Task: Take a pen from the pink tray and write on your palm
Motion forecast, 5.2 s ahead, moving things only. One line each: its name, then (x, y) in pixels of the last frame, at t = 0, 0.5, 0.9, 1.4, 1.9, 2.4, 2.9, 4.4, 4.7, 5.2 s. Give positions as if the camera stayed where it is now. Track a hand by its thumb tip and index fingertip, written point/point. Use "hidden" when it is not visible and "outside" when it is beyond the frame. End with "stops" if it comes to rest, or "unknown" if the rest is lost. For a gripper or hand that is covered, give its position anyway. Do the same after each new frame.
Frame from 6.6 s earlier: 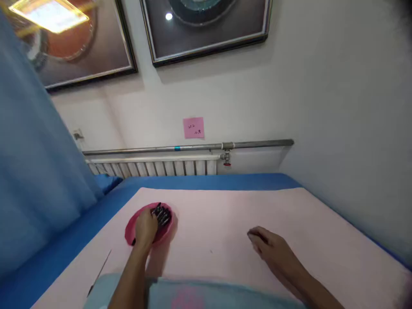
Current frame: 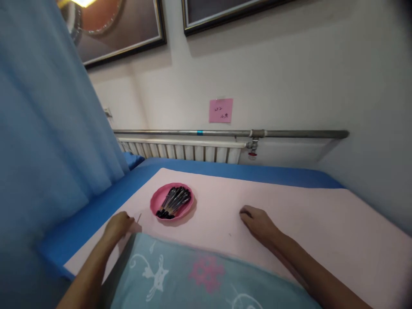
thin white pen: (135, 226) (265, 218) (274, 220) (255, 221) (253, 224) (253, 225) (254, 224) (254, 223) (253, 223) (260, 219)
left hand: (136, 216)/(132, 220) (260, 210)/(257, 215) (231, 196)/(249, 200) (229, 198)/(247, 202) (230, 199)/(248, 204) (230, 200)/(249, 205) (231, 200)/(248, 204) (233, 200)/(250, 205) (233, 201)/(249, 206) (233, 198)/(251, 203)
right hand: (243, 213)/(241, 217) (255, 226)/(255, 228) (255, 223)/(253, 223) (243, 229)/(238, 226) (241, 230)/(237, 226) (241, 230)/(237, 228) (243, 230)/(240, 231) (243, 229)/(240, 231) (243, 231)/(240, 232) (247, 225)/(247, 228)

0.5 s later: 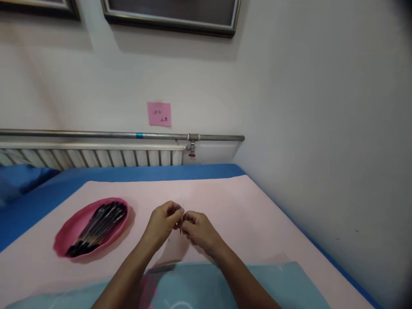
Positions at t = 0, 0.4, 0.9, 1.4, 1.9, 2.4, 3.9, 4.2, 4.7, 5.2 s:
thin white pen: (182, 216) (195, 214) (181, 220) (179, 224) (179, 225) (181, 223) (181, 222) (181, 222) (185, 216) (181, 224)
left hand: (185, 208)/(183, 213) (167, 199)/(182, 199) (165, 201)/(182, 201) (166, 202)/(182, 203) (167, 203)/(183, 203) (167, 203)/(182, 203) (169, 203)/(183, 204) (169, 204)/(183, 204) (168, 201)/(184, 201) (166, 201)/(183, 201)
right hand: (183, 224)/(182, 227) (184, 221)/(182, 222) (174, 230)/(168, 230) (172, 232)/(168, 230) (172, 233)/(168, 232) (174, 231)/(171, 234) (174, 231)/(171, 234) (175, 233)/(171, 235) (177, 226)/(177, 229) (173, 233)/(170, 236)

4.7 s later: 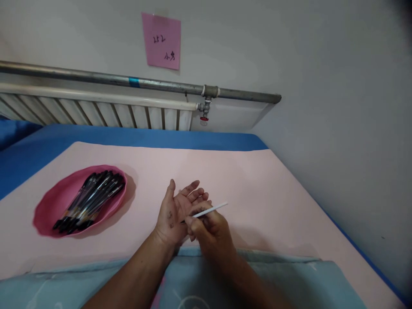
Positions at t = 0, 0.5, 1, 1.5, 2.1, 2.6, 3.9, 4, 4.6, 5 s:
thin white pen: (205, 212) (199, 222) (199, 219) (198, 220) (212, 206) (202, 217) (199, 216) (200, 217) (212, 211) (212, 214)
left hand: (175, 180)/(198, 182) (173, 179)/(196, 181) (173, 179)/(195, 181) (173, 180)/(197, 182) (172, 179)/(193, 179) (172, 179)/(194, 180) (172, 179)/(192, 179) (172, 179)/(192, 179) (168, 177)/(192, 178) (165, 175)/(195, 176)
right hand: (190, 218)/(189, 222) (184, 227)/(180, 230) (187, 226)/(181, 229) (187, 227)/(182, 229) (197, 212)/(198, 214) (187, 223)/(181, 226) (188, 224)/(183, 226) (188, 225)/(183, 227) (196, 214)/(193, 219) (195, 214)/(192, 219)

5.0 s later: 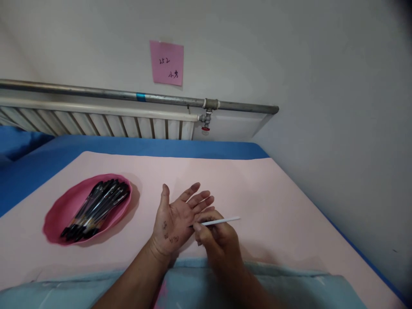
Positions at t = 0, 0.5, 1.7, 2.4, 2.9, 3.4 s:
thin white pen: (214, 222) (209, 233) (201, 234) (210, 226) (206, 228) (204, 228)
right hand: (198, 223)/(195, 228) (192, 234)/(186, 231) (188, 238)/(182, 240) (194, 229)/(188, 233) (191, 230)/(186, 233) (192, 231)/(188, 235)

